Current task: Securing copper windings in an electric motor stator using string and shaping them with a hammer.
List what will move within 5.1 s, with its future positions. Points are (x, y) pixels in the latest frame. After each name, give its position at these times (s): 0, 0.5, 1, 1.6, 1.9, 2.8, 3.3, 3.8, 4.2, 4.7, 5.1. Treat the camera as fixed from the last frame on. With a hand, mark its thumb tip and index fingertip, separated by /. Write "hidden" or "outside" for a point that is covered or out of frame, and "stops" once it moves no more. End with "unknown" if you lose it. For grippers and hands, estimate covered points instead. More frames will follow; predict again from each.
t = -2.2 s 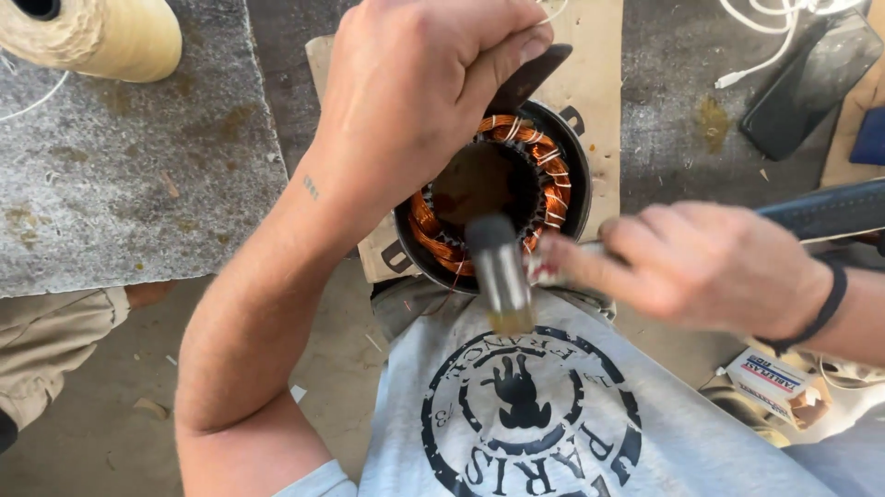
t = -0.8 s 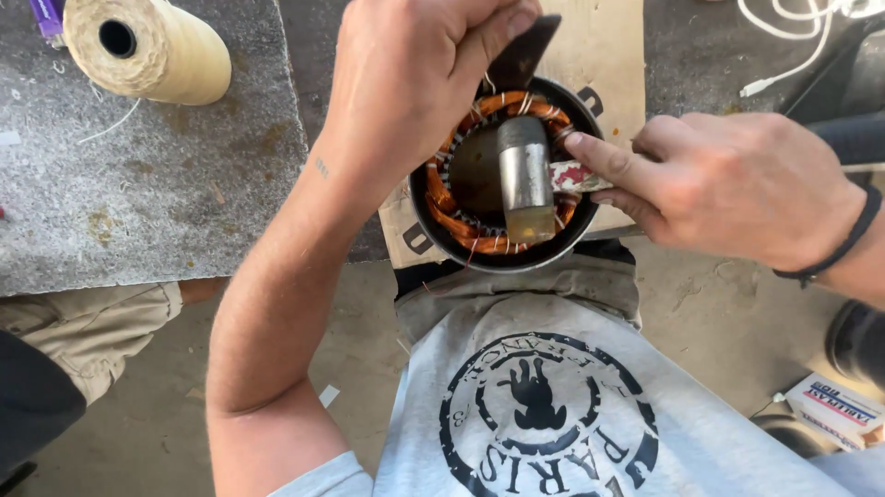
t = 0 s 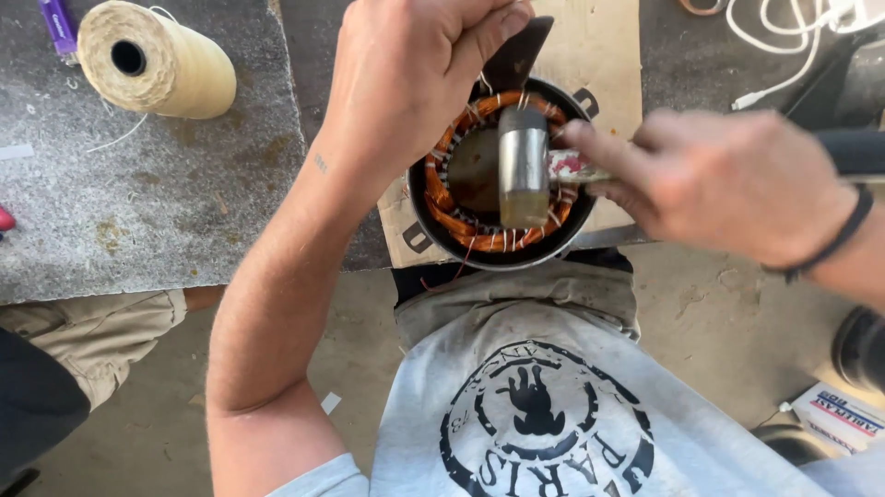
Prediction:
soft-faced hammer: (602, 166) (594, 235) (621, 202) (701, 73) stops
motor stator with copper windings: (502, 173) (502, 173) (502, 173) (502, 173) (490, 101) (510, 111) (491, 115) (503, 130) (542, 152) (522, 161) (522, 161)
flat dark wedge tool: (517, 52) (517, 52) (517, 52) outside outside hidden hidden hidden hidden hidden hidden
white lacing string: (484, 83) (486, 66) (487, 49) (467, 16) outside outside (412, 4) (424, 32) outside (466, 66) (465, 77)
right hand: (601, 195)/(568, 158) (586, 207)/(581, 183) (624, 195)/(600, 148) (569, 52)/outside outside/(478, 48) outside/(514, 49) outside/(511, 18) outside/(537, 26) outside (527, 114)/(548, 128) (526, 98)/(542, 104)

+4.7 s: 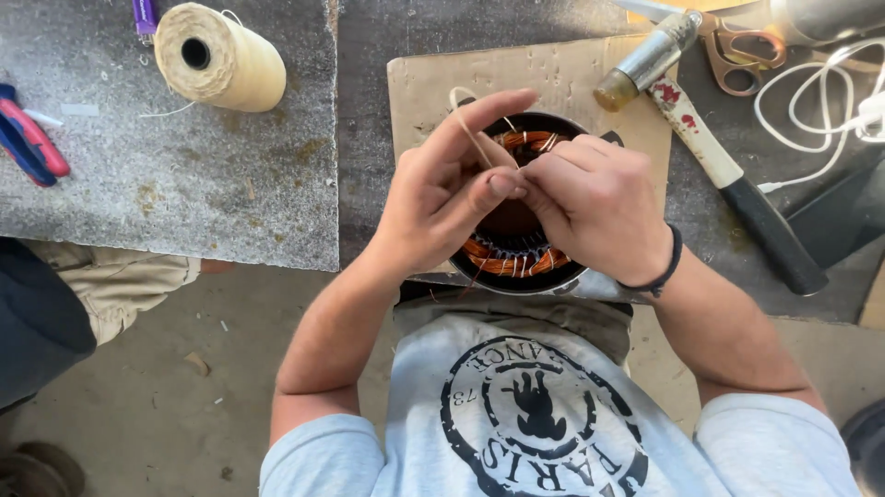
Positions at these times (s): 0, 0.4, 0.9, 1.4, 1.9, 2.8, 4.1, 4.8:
white lacing string: (467, 124) (469, 130) (448, 69) (437, 96) (433, 98) (430, 89) (522, 156) (524, 188)
left hand: (512, 174)/(521, 93) (514, 159)/(519, 150) (499, 124)/(485, 134) (494, 121)/(479, 136) (493, 127)/(479, 139) (493, 131)/(472, 139) (518, 122)/(507, 118) (521, 118)/(499, 117)
right hand: (518, 172)/(538, 186) (514, 161)/(532, 167) (513, 141)/(530, 139) (526, 130)/(540, 142) (519, 140)/(542, 162) (511, 140)/(529, 139) (533, 188)/(543, 184) (523, 252)/(512, 234)

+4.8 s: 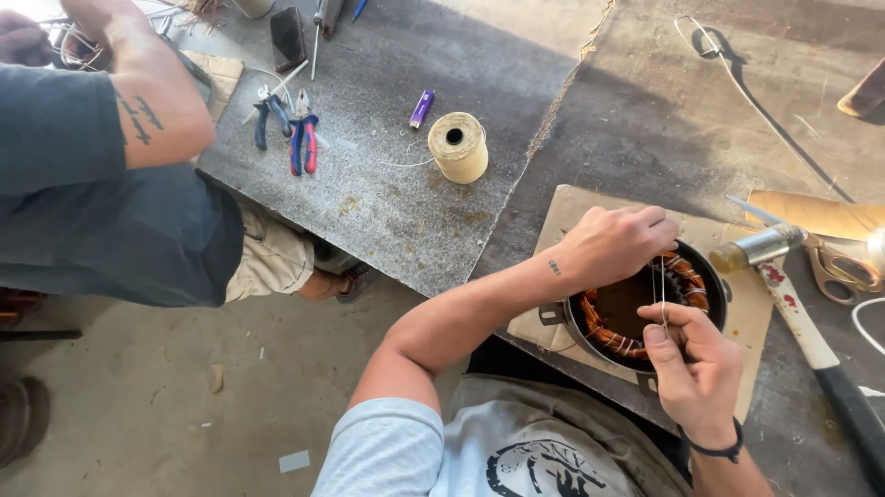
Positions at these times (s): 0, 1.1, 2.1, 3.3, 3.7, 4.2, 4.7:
white lacing string: (661, 287) (687, 267) (695, 304) (673, 282) (673, 284) (673, 278) (643, 227)
left hand: (670, 243)/(652, 238) (660, 308)/(616, 308) (654, 323)/(610, 316) (647, 313)/(605, 326) (641, 314)/(603, 328) (639, 304)/(629, 324) (645, 266)/(625, 266)
right hand: (652, 327)/(645, 314) (652, 301)/(634, 266) (646, 311)/(625, 298) (622, 312)/(639, 312) (621, 311)/(636, 317) (633, 303)/(640, 316) (662, 260)/(649, 256)

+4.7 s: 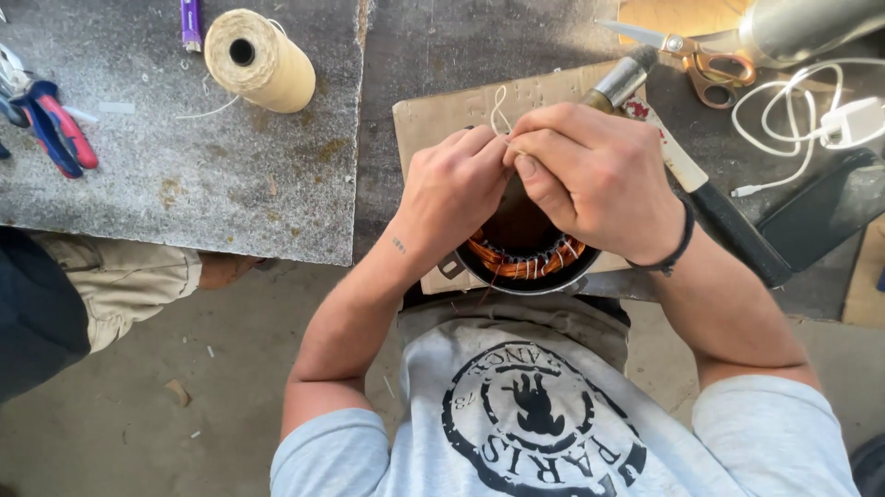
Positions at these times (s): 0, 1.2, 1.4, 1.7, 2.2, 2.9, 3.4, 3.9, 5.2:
motor stator with copper windings: (526, 214) (526, 214) (526, 214) (526, 214) (526, 214) (526, 214) (529, 205) (533, 178) (531, 206)
white lacing string: (498, 113) (497, 102) (526, 128) (540, 191) (543, 205) (585, 190) (557, 190) (539, 176) (541, 175)
left hand: (518, 157)/(497, 165) (523, 126)/(509, 132) (526, 124)/(508, 134) (536, 124)/(513, 133) (533, 118)/(514, 140) (549, 242)/(535, 238) (549, 247)/(515, 255) (542, 232)/(510, 248) (529, 226)/(484, 255)
right hand: (526, 157)/(513, 152) (516, 187)/(551, 167) (527, 193)/(537, 194) (554, 210)/(550, 223) (547, 289)/(536, 261) (590, 251)/(556, 195) (538, 220)/(525, 202) (532, 190)/(510, 179) outside

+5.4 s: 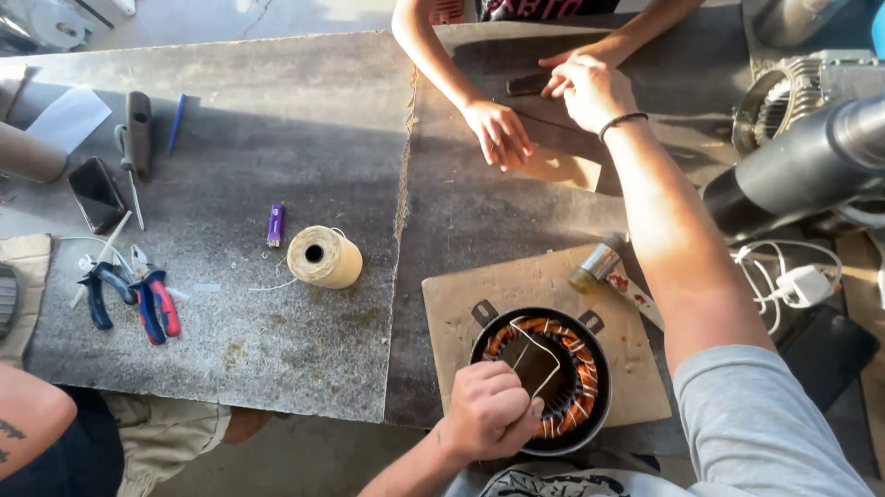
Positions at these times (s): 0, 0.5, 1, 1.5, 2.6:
flat dark wedge tool: (530, 84) (578, 160) (644, 264) (666, 335) hidden
white lacing string: (545, 353) (547, 342) (544, 342) (538, 355) (526, 354)
right hand: (566, 83)/(550, 82) (545, 79)/(544, 77) (643, 238)/(642, 243) (669, 346)/(664, 315) (593, 306)/(602, 322)

